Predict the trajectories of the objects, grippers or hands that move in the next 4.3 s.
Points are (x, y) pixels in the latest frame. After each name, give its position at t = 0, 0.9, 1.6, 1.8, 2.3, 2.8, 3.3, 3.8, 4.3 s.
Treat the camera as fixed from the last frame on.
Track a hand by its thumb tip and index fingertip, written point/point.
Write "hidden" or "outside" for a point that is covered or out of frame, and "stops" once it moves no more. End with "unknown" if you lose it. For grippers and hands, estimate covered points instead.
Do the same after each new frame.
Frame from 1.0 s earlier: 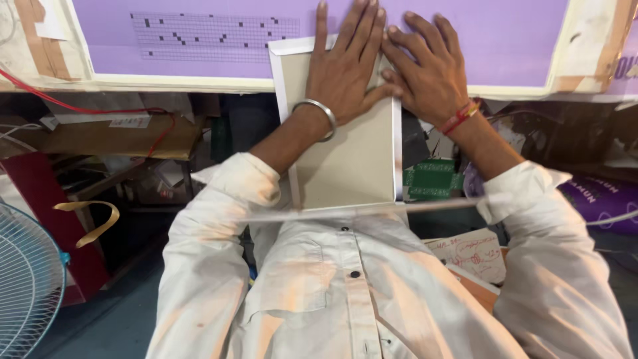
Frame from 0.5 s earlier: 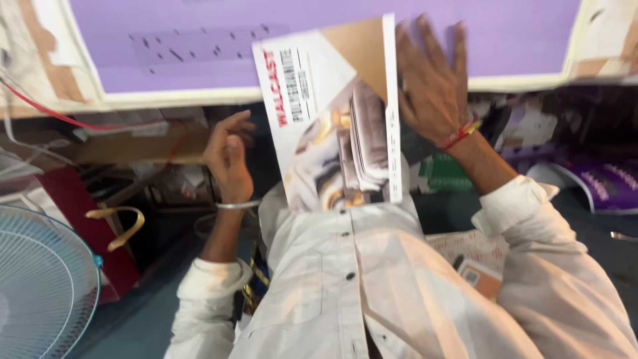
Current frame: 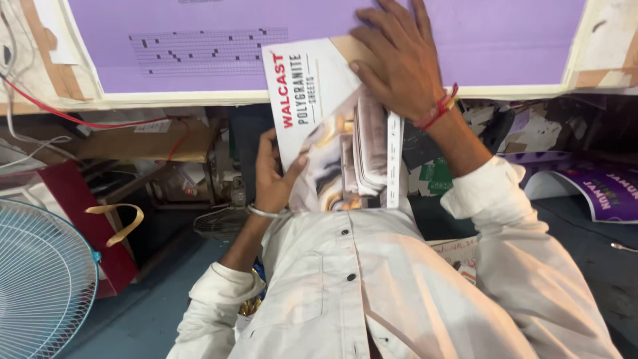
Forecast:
printed Walcast cardboard cover: (337, 130) (345, 123) (323, 147) (314, 148) (317, 145) (319, 143) (353, 134) (332, 133) (319, 95)
left hand: (305, 153)/(286, 127) (297, 156)/(271, 105) (299, 155)/(290, 153) (294, 151)/(279, 135) (283, 148)/(277, 139) (289, 145)/(267, 127) (321, 141)/(316, 123) (279, 133)/(263, 131) (272, 110)/(232, 87)
right hand: (358, 65)/(360, 34) (388, 90)/(398, 84) (388, 130)/(394, 124) (392, 123)/(399, 113) (397, 115)/(404, 105) (397, 115)/(404, 103) (376, 117)/(388, 114) (409, 103)/(403, 102) (396, 67)/(423, 16)

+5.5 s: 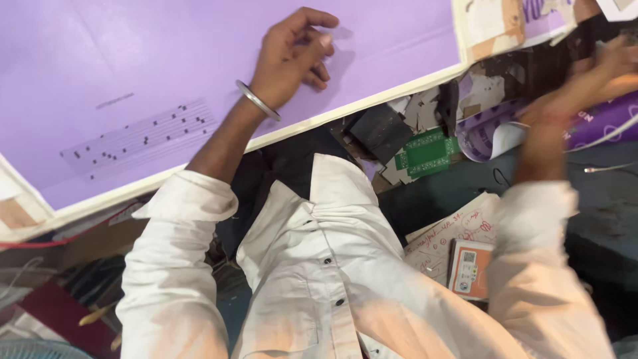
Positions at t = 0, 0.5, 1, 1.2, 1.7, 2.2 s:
white-edged grey cardboard cover: hidden hidden hidden hidden (537, 39) (382, 106)
left hand: (328, 45)/(333, 29) (325, 58)/(328, 49) (321, 52)/(327, 46) (322, 48)/(327, 41) (413, 32)/(405, 30) (340, 93)/(332, 49)
right hand: (569, 23)/(568, 22) outside unknown

